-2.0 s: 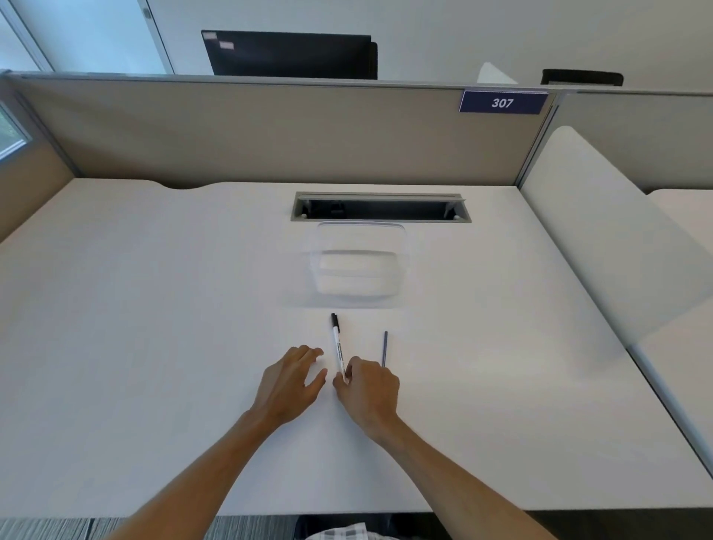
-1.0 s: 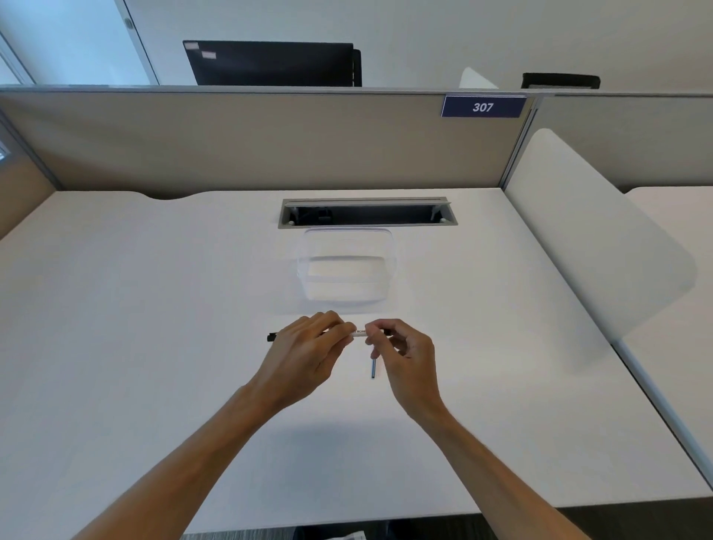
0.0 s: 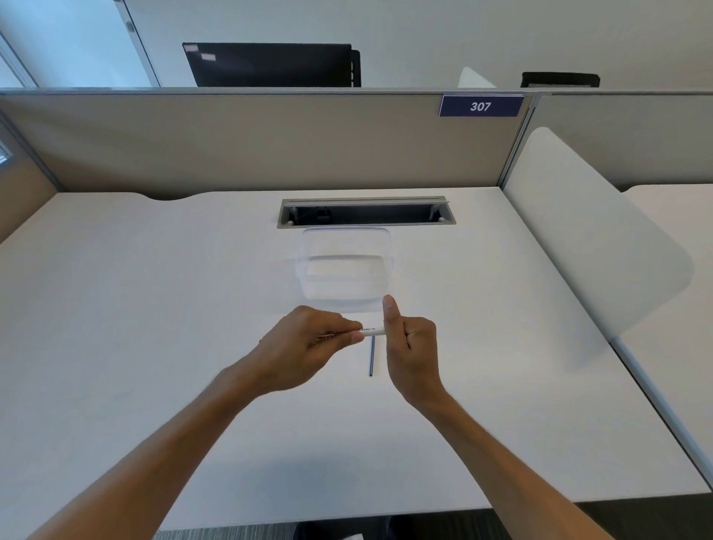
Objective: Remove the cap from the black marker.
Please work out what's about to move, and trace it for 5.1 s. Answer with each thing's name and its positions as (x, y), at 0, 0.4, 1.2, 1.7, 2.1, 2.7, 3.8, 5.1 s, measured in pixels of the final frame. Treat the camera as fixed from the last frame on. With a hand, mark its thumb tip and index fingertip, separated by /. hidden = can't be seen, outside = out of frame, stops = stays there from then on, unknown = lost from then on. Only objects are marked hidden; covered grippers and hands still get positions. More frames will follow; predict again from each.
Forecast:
white marker with black cap: (329, 335) (331, 331) (323, 313) (327, 310) (322, 302) (331, 315) (328, 300) (310, 289)
left hand: (361, 331)/(358, 348) (359, 330)/(361, 344) (353, 313)/(345, 319) (357, 309)/(354, 323) (346, 303)/(342, 295) (362, 312)/(351, 331) (355, 302)/(352, 318) (341, 285)/(338, 306)
right hand: (387, 298)/(406, 349) (388, 290)/(400, 335) (385, 280)/(398, 334) (385, 275)/(398, 328) (384, 273)/(381, 320) (400, 271)/(408, 306) (393, 258)/(405, 303) (384, 271)/(377, 290)

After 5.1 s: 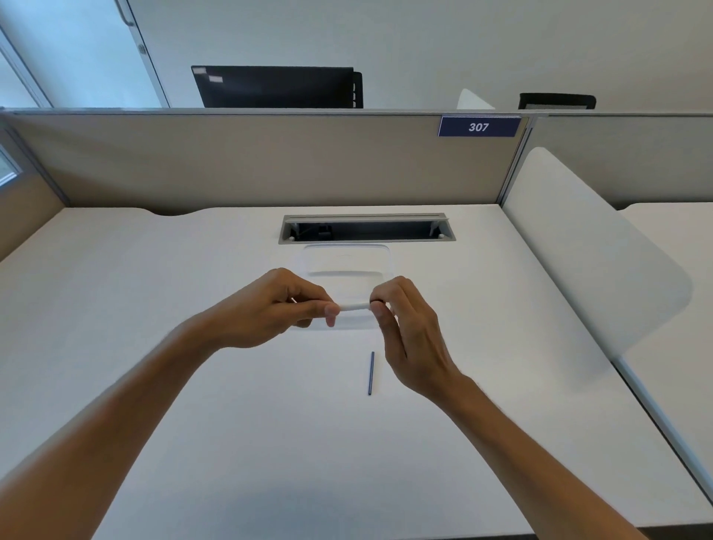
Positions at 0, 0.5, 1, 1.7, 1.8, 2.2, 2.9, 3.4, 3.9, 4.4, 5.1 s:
white marker with black cap: (308, 308) (303, 305) (300, 304) (302, 305) (301, 305) (303, 305) (303, 306) (314, 314) (317, 315) (318, 322) (303, 305)
left hand: (338, 305)/(336, 326) (334, 307)/(330, 310) (334, 305)/(326, 311) (333, 308)/(326, 311) (331, 307)/(326, 311) (336, 308)/(329, 311) (336, 308)/(329, 312) (347, 321)/(346, 318) (349, 315)/(378, 298) (337, 319)/(378, 306) (335, 310)/(345, 299)
right hand: (381, 291)/(375, 309) (376, 284)/(369, 324) (369, 302)/(365, 312) (375, 295)/(370, 318) (372, 301)/(368, 313) (375, 304)/(374, 295) (376, 310)/(372, 311) (376, 283)/(394, 338) (378, 280)/(397, 333) (372, 279)/(392, 328) (376, 280)/(383, 321)

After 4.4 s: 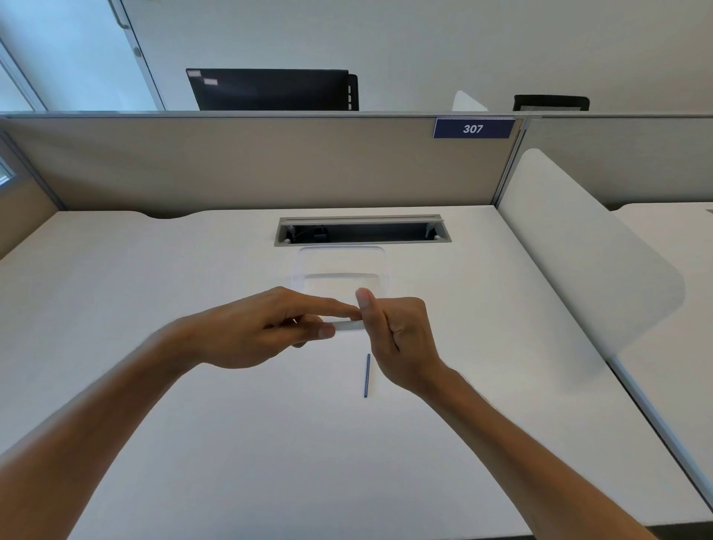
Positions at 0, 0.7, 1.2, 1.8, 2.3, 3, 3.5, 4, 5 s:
white marker with black cap: (311, 325) (296, 308) (289, 307) (287, 309) (290, 307) (292, 301) (294, 299) (292, 290) (288, 285)
short black end cap: hidden (365, 304) (358, 302) (361, 303) (368, 302) (366, 297) (366, 295) (365, 286) (377, 286)
left hand: (330, 322)/(371, 309) (328, 312)/(339, 301) (323, 310)/(332, 298) (319, 312)/(329, 300) (320, 311)/(331, 298) (321, 305)/(332, 294) (323, 303)/(333, 291) (321, 294)/(330, 283) (317, 287)/(323, 279)
right hand: (365, 281)/(386, 330) (370, 282)/(377, 323) (362, 299)/(359, 305) (370, 292)/(367, 325) (381, 287)/(370, 308) (377, 293)/(371, 296) (375, 286)/(370, 304) (375, 279)/(369, 293) (391, 298)/(392, 291)

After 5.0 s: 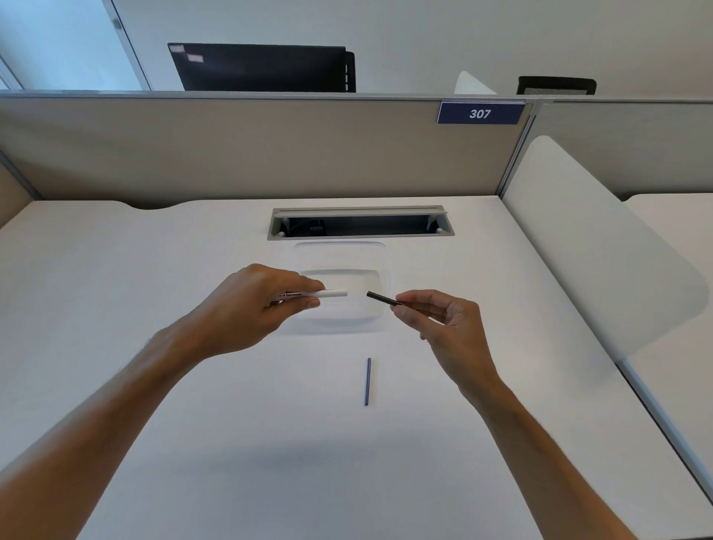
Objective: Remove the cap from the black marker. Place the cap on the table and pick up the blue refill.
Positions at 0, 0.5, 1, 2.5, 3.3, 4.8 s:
white marker with black cap: (282, 296) (268, 321) (258, 329) (275, 331) (292, 337) (313, 327)
short black end cap: (382, 298) (364, 353) (341, 373) stops
blue refill: (368, 382) (368, 382) (368, 382) (368, 382) (367, 378) (403, 321)
left hand: (315, 299)/(322, 288) (298, 321)/(309, 310) (287, 329)/(299, 316) (302, 332)/(315, 321) (321, 334)/(331, 324) (341, 323)/(352, 315)
right hand: (397, 309)/(398, 301) (373, 361)/(371, 363) (345, 379)/(345, 378) (360, 376)/(359, 386) (367, 379)/(370, 383) (405, 325)/(403, 319)

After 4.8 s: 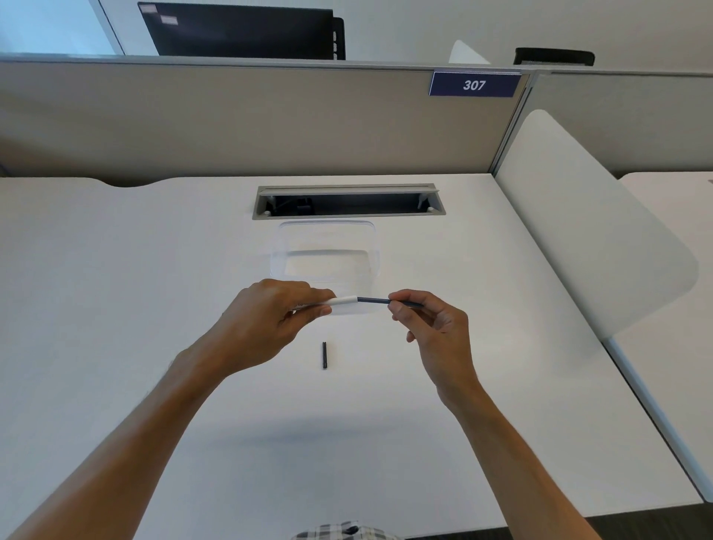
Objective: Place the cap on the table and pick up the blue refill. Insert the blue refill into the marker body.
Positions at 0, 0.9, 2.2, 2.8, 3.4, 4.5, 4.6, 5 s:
white marker with black cap: (295, 308) (297, 307) (294, 307) (288, 308) (283, 313) (278, 326) (280, 328) (313, 336)
blue refill: (389, 302) (388, 291) (386, 294) (380, 303) (378, 335) (347, 348) stops
left hand: (324, 304)/(337, 295) (327, 302)/(340, 294) (328, 302)/(337, 298) (319, 307)/(331, 297) (314, 310)/(324, 301) (309, 321)/(318, 313) (311, 319)/(320, 313) (327, 305)/(322, 304)
right hand: (391, 305)/(389, 300) (388, 293)/(395, 285) (394, 295)/(395, 293) (383, 307)/(383, 301) (384, 344)/(388, 346) (349, 364)/(359, 373) (340, 355)/(346, 362) (323, 334)/(291, 351)

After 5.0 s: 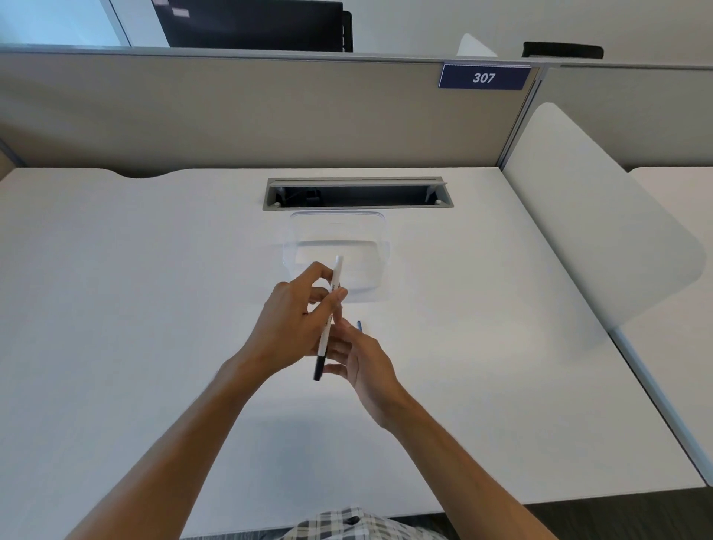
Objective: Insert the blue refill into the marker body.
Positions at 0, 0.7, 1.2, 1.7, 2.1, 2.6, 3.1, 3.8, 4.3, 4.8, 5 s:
white marker with black cap: (329, 317) (341, 311) (334, 309) (300, 339) (309, 315) (308, 343) (305, 312) (307, 306) (318, 291) (318, 319) (313, 334)
dark gray-blue refill: hidden hidden hidden hidden hidden hidden hidden (275, 354) (263, 396) stops
left hand: (343, 287)/(338, 287) (320, 311)/(321, 309) (303, 354)/(296, 324) (269, 372)/(254, 336) (269, 371)/(254, 338) (268, 373)/(253, 338) (268, 371)/(254, 337) (268, 371)/(254, 337) (258, 370)/(254, 342) (246, 346)/(243, 330) (276, 341)/(272, 317)
right hand: (337, 316)/(307, 332) (353, 316)/(350, 315) (330, 309)/(329, 315) (299, 340)/(302, 339) (305, 318)/(309, 318) (306, 348)/(308, 347) (300, 319)/(305, 324) (302, 311)/(308, 316) (315, 294)/(313, 299) (320, 327)/(323, 326) (314, 341)/(318, 334)

